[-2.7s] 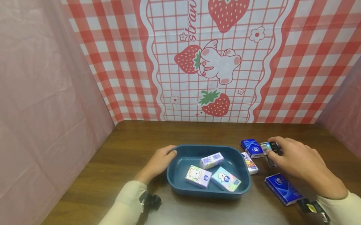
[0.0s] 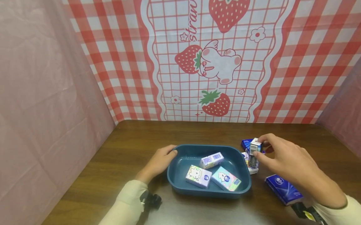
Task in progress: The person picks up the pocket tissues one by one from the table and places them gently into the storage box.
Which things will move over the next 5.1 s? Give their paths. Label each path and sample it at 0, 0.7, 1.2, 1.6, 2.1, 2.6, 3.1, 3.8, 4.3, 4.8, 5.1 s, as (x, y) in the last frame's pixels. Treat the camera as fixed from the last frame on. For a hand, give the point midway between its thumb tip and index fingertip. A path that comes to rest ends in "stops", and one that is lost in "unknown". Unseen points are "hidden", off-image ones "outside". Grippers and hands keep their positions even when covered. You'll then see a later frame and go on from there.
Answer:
black, green and blue patterned tissue pack: (254, 153) (249, 153) (246, 153) (243, 154) (241, 155) (238, 157) (229, 159) (218, 163) (214, 163) (207, 164) (205, 165)
right hand: (257, 148) (253, 149) (250, 149) (247, 151) (245, 151) (241, 153) (232, 156) (222, 159) (217, 159) (210, 159) (207, 161)

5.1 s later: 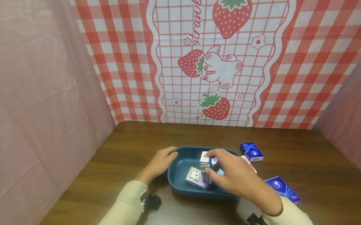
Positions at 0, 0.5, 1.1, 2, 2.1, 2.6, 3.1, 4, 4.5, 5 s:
black, green and blue patterned tissue pack: (206, 167) (202, 170) (200, 172) (197, 172) (195, 175) (192, 182) stops
right hand: (208, 163) (204, 167) (202, 170) (201, 169) (201, 169) (205, 166) (210, 165) (220, 165) (230, 166) (233, 166)

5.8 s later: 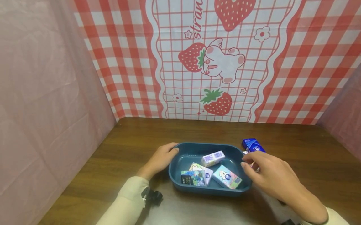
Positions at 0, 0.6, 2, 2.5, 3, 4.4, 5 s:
right hand: (244, 163) (248, 161) (259, 160) (263, 162) (265, 163) (266, 167) (265, 170)

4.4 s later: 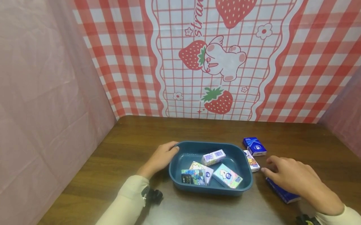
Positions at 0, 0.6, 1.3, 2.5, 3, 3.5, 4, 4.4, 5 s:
dark blue tissue pack: (283, 191) (283, 191) (283, 191) (283, 191) (283, 190) (282, 190) (282, 190) (280, 187) (278, 181)

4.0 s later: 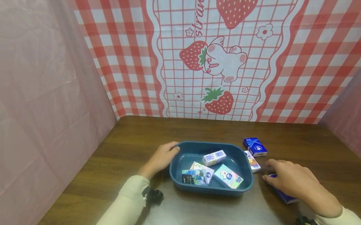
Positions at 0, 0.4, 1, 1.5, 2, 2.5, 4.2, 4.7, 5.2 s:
dark blue tissue pack: (283, 190) (281, 187) (278, 181) (277, 180) (276, 178) (274, 177) (270, 166) (267, 163) (264, 161)
right hand: (266, 171) (267, 169) (266, 165) (265, 164) (265, 163) (265, 162) (267, 153) stops

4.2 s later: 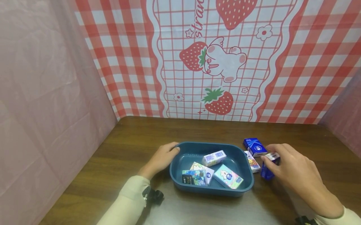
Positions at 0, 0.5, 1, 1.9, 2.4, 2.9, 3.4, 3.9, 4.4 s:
dark blue tissue pack: (270, 166) (266, 163) (264, 161) (260, 160) (255, 161) (251, 163) (247, 167) (244, 166) (238, 161)
right hand: (267, 154) (265, 152) (265, 152) (262, 152) (258, 154) (254, 157) (243, 165) (240, 167) (237, 169)

